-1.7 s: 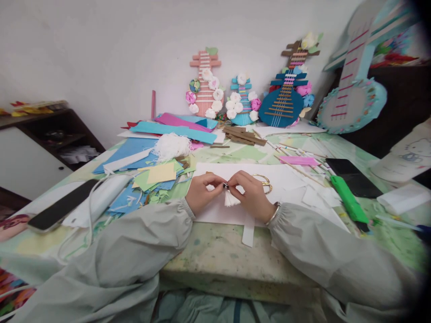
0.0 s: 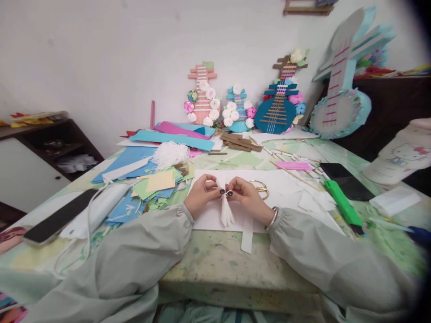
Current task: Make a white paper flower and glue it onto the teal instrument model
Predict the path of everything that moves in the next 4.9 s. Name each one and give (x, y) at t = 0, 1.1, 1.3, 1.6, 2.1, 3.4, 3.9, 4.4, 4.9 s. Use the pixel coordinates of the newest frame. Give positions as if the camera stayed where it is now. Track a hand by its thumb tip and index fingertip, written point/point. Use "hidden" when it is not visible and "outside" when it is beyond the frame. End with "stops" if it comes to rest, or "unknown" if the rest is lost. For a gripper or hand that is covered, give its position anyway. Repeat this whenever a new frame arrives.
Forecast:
white folded paper flower: (224, 196) (226, 192) (223, 191) (225, 187) (222, 186) (220, 192) (224, 194) stops
gold-handled scissors: (259, 189) (259, 189) (259, 189) (259, 189) (259, 189) (245, 189) (249, 188) (249, 186) (243, 192)
left hand: (226, 190)/(217, 182) (222, 193)/(223, 189) (219, 188)/(219, 189) (217, 186)/(217, 189) (209, 185)/(209, 188) (210, 189)/(201, 189) (215, 197)/(214, 197) (213, 181)/(212, 181) (214, 180)/(214, 181)
right hand: (226, 192)/(231, 192) (231, 190)/(224, 190) (230, 190)/(227, 193) (235, 187)/(231, 189) (241, 186)/(236, 188) (253, 190)/(254, 190) (256, 194)/(259, 191) (246, 198)/(250, 189) (242, 203)/(249, 201)

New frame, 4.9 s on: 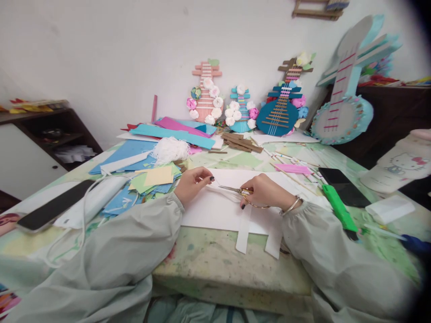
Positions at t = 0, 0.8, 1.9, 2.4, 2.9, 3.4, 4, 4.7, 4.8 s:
white folded paper flower: (222, 192) (222, 192) (220, 191) (224, 190) (225, 193) (223, 194) (223, 196) (218, 190) (219, 181)
gold-handled scissors: (242, 191) (242, 190) (239, 188) (236, 178) (228, 181) (226, 181) (228, 182) (229, 186) (233, 183)
left hand: (212, 178)/(213, 179) (210, 182)/(210, 178) (206, 177)/(209, 177) (216, 186)/(219, 188) (220, 189)/(223, 192) (218, 188)/(220, 193) (219, 191)/(222, 197) (222, 184)/(225, 186) (220, 183)/(222, 181)
right hand: (239, 202)/(247, 201) (240, 201)/(249, 198) (237, 198)/(246, 194) (233, 186)/(233, 183) (228, 188)/(229, 187) (229, 189)/(229, 184) (228, 193)/(228, 183) (233, 188)/(230, 185) (233, 185)/(232, 181)

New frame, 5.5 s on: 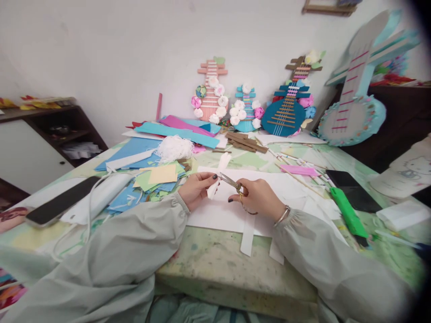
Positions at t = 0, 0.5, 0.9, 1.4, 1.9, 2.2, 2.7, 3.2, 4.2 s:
white folded paper flower: (219, 176) (219, 176) (215, 173) (218, 177) (219, 178) (216, 175) (219, 177) (223, 187) (190, 157)
gold-handled scissors: (237, 186) (238, 187) (240, 186) (236, 188) (236, 187) (244, 182) (248, 180) (251, 182) (251, 182)
left hand: (221, 177)/(221, 180) (222, 177)/(222, 179) (219, 177)/(218, 175) (222, 183)/(221, 180) (223, 182)/(221, 181) (221, 180)/(218, 177) (224, 183)/(221, 179) (229, 191)/(221, 186) (200, 163)/(194, 158)
right hand: (229, 199)/(236, 189) (230, 198)/(239, 191) (229, 197)/(241, 190) (226, 202)/(238, 192) (227, 199)/(239, 192) (231, 189)/(243, 187) (251, 181)/(245, 179) (227, 192)/(230, 194) (226, 208)/(212, 203)

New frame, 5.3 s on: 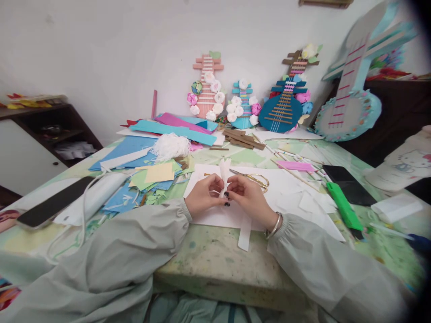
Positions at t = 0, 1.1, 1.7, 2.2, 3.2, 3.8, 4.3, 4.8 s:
left hand: (230, 203)/(223, 189) (225, 189)/(229, 187) (221, 184)/(221, 171) (213, 173)/(213, 171) (226, 188)/(227, 181) (218, 190)/(221, 184) (217, 189)/(220, 184) (215, 186)/(221, 184)
right hand: (229, 193)/(227, 184) (233, 185)/(226, 187) (239, 182)/(238, 181) (247, 178)/(238, 171) (234, 183)/(228, 180) (235, 184)/(230, 180) (234, 184)/(230, 179) (232, 185)/(229, 182)

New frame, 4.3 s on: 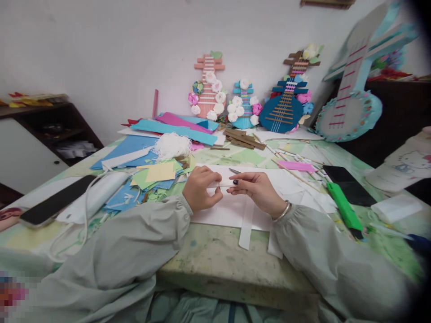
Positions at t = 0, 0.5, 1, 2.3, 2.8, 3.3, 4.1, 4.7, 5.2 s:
white folded paper flower: (224, 185) (225, 186) (225, 186) (224, 187) (225, 188) (241, 168) (220, 179) (221, 186) (225, 187)
left hand: (218, 189)/(221, 184) (217, 186)/(223, 183) (216, 185)/(221, 183) (218, 189)/(219, 188) (217, 190)/(218, 190) (223, 196)/(224, 188) unknown
right hand: (235, 183)/(231, 178) (234, 184)/(230, 182) (233, 184)/(230, 181) (232, 185)/(231, 183) (232, 186)/(231, 184) (251, 176)/(252, 176) (228, 185)/(221, 184) (235, 186)/(230, 187) (232, 188)/(227, 182)

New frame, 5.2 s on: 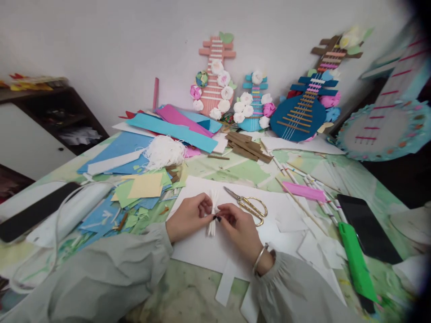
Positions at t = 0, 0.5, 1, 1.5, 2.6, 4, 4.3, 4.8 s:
white folded paper flower: (213, 215) (213, 220) (217, 215) (216, 213) (215, 220) (213, 223) stops
left hand: (215, 215)/(213, 209) (209, 219)/(212, 210) (211, 214)/(213, 214) (213, 215)/(215, 213) (214, 219)/(213, 223) (211, 223)/(211, 217) (213, 227)/(211, 223) (214, 223)/(214, 224)
right hand: (222, 218)/(217, 209) (217, 214)/(214, 209) (221, 217)/(217, 207) (222, 216)/(218, 205) (220, 220)/(220, 224) (219, 223)/(217, 226) (219, 224)/(214, 229) (220, 222)/(213, 215)

